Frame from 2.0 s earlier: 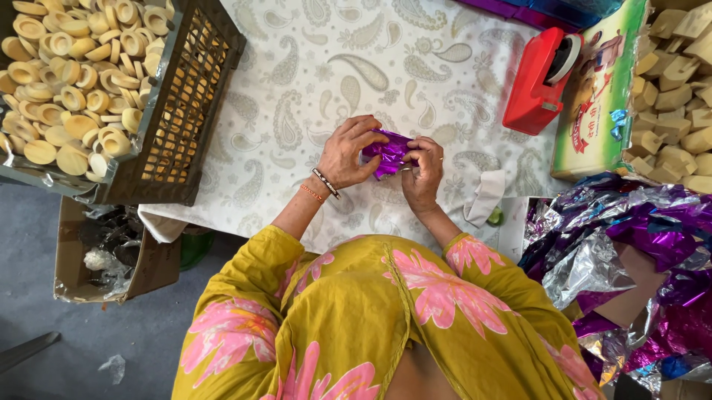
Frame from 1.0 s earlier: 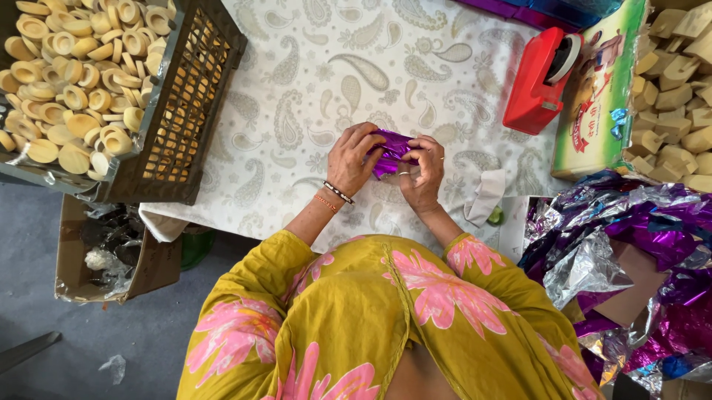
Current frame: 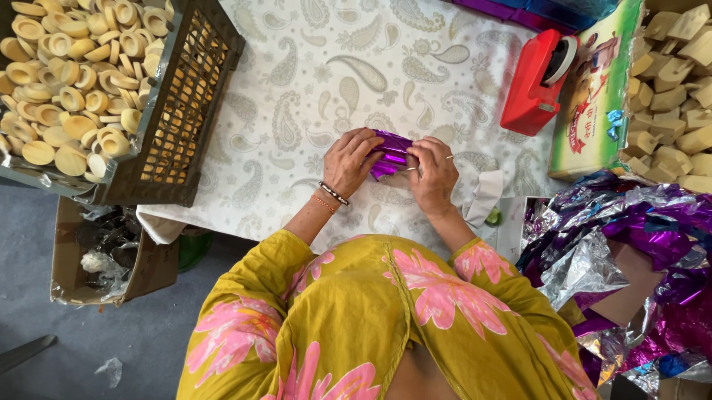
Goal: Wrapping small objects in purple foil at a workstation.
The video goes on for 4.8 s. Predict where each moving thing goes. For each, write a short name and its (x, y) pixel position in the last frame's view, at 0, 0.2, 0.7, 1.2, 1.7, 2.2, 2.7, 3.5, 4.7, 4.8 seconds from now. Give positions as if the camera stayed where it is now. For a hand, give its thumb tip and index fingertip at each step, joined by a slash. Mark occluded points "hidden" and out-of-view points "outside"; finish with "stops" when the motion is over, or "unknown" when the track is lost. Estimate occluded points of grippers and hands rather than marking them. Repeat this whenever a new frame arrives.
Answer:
right hand: (410, 156)/(412, 148) (410, 157)/(410, 152) (402, 168)/(408, 157) (422, 155)/(411, 144) (404, 150)/(402, 131) (413, 153)/(402, 140) (503, 109)/(507, 107) (550, 94)/(550, 95) (541, 115)/(545, 114) (542, 113)/(546, 114)

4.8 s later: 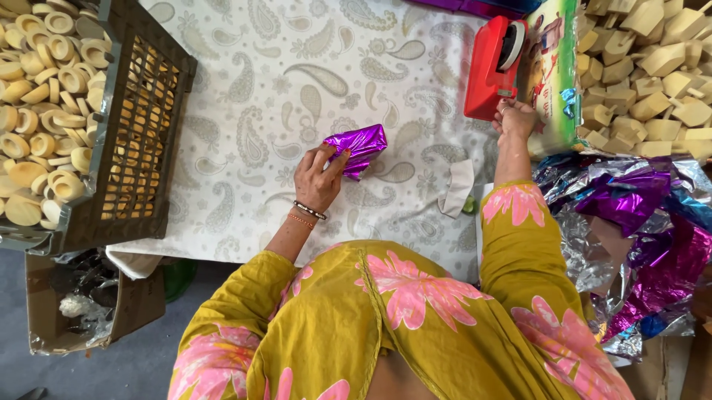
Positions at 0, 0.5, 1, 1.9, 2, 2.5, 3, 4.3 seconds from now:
strip of clear tape: (505, 100) (501, 108) (382, 137) (368, 150) (368, 152) (375, 164) (378, 180) (390, 175)
left hand: (340, 162)/(347, 151) (339, 164)/(348, 153) (337, 164)/(346, 149) (337, 168)/(349, 152) (337, 167)/(348, 151) (339, 162)/(346, 150) (344, 164)/(339, 139) (357, 171)/(337, 141)
right hand: (501, 99)/(504, 99) (500, 112)/(505, 110) (387, 136)/(385, 130) (369, 150)/(375, 146) (369, 150)/(379, 147) (382, 154)/(395, 153) (392, 185)/(394, 180) (399, 174)/(402, 172)

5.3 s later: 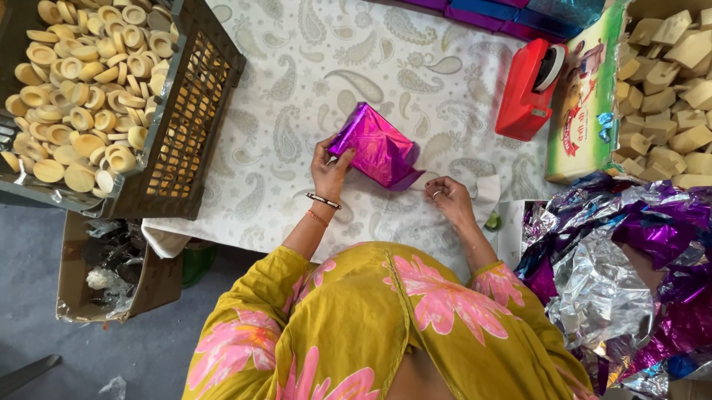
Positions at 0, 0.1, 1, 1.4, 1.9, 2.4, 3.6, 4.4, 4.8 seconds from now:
small box wrapped in purple foil: (377, 147) (376, 151) (388, 165) (386, 166) (389, 165) stops
left hand: (350, 150)/(337, 136) (360, 155)/(347, 137) (379, 177)/(371, 157) (370, 171)/(368, 160) (370, 174)/(372, 167) (377, 186)/(375, 172) stops
right hand: (430, 189)/(428, 186) (429, 188)/(428, 183) (391, 170)/(391, 160) (390, 172)/(389, 163) (388, 176)/(386, 166) (392, 180)/(388, 170) (541, 103)/(541, 103) (541, 116)/(547, 112) (535, 122)/(544, 119)

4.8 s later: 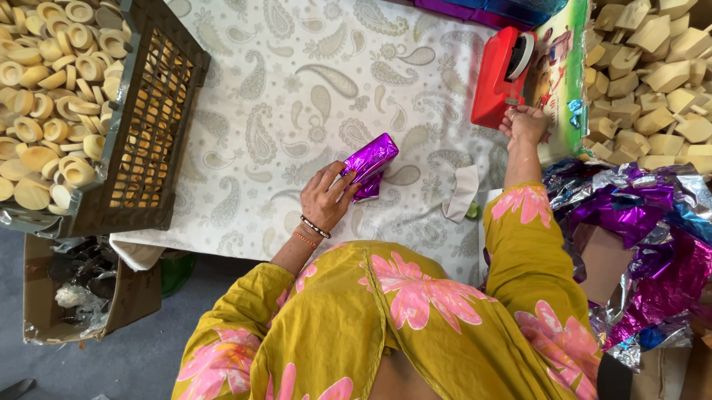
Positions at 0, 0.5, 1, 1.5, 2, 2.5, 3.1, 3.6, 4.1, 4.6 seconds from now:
small box wrapped in purple foil: (368, 163) (370, 164) (371, 164) (374, 165) (377, 162) (377, 161) (377, 161) (367, 157) (353, 128) (375, 130)
strip of clear tape: (512, 107) (512, 108) (513, 108) (514, 108) (423, 154) (370, 178) (372, 180) (384, 181) (372, 180) hidden
left hand: (357, 184)/(352, 172) (357, 184)/(353, 172) (358, 185)/(353, 171) (357, 189)/(356, 174) (363, 190)/(361, 178) (363, 192)/(361, 179) (362, 191)/(360, 177) (360, 179)/(345, 150) (314, 148)/(322, 148) (347, 166)/(344, 154)
right hand: (509, 109)/(517, 106) (513, 103)/(509, 109) (510, 107)/(509, 110) (511, 106)/(510, 110) (426, 141)/(424, 143) (373, 177)/(375, 182) (373, 178)/(379, 188) (391, 182)/(392, 190) (400, 182)/(396, 179) (386, 161)/(383, 154)

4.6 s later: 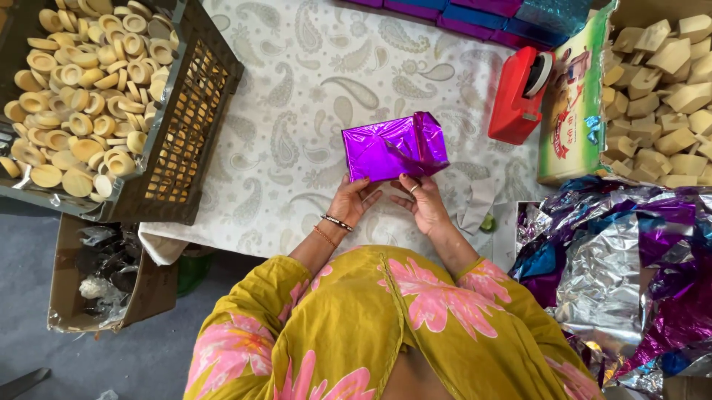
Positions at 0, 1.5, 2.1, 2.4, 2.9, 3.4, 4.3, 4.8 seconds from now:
small box wrapped in purple foil: (395, 148) (396, 192) (396, 191) (395, 185) (394, 183) (416, 192) (397, 186) (396, 185)
left hand: (366, 181)/(363, 169) (380, 174)/(376, 146) (382, 198)/(375, 129) (387, 204)/(357, 147) (383, 190)/(366, 143) (419, 185)/(435, 175) (378, 214)/(356, 146) (388, 185)/(381, 163)
right hand: (404, 178)/(401, 171) (405, 204)/(409, 175) (404, 203)/(410, 174) (400, 196)/(412, 169) (399, 199)/(417, 160) (407, 210)/(411, 187) (399, 200)/(411, 173) (399, 187)/(405, 176)

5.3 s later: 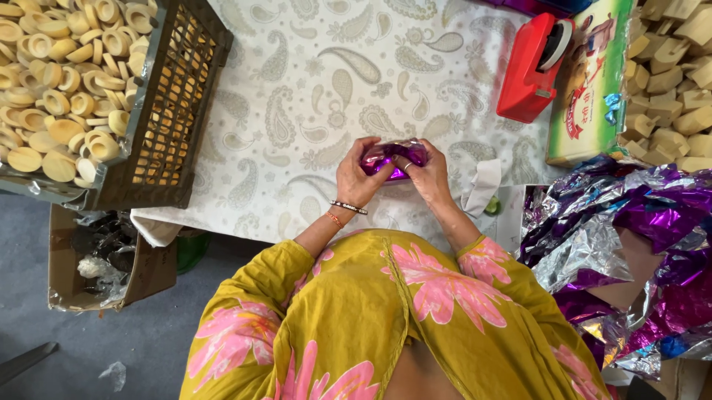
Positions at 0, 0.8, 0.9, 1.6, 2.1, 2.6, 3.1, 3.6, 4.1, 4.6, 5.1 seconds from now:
small box wrapped in purple foil: (394, 160) (396, 143) (398, 141) (399, 142) (405, 141) (396, 143) (400, 147) (395, 145) (399, 148) stops
left hand: (391, 166)/(377, 140) (391, 145)/(374, 118) (391, 141)/(375, 119) (387, 136)/(386, 123) (393, 131)/(393, 127) (394, 153)/(364, 110) (390, 145)/(382, 123) (391, 144)/(388, 134) stops
right hand: (396, 158)/(399, 146) (399, 141)/(407, 124) (400, 141)/(419, 114) (395, 165)/(390, 144) (394, 163)/(390, 143) (404, 158)/(401, 138) (431, 153)/(449, 140) (413, 156)/(419, 149) (418, 144)/(427, 126) (413, 147)/(428, 124) (437, 137)/(456, 123)

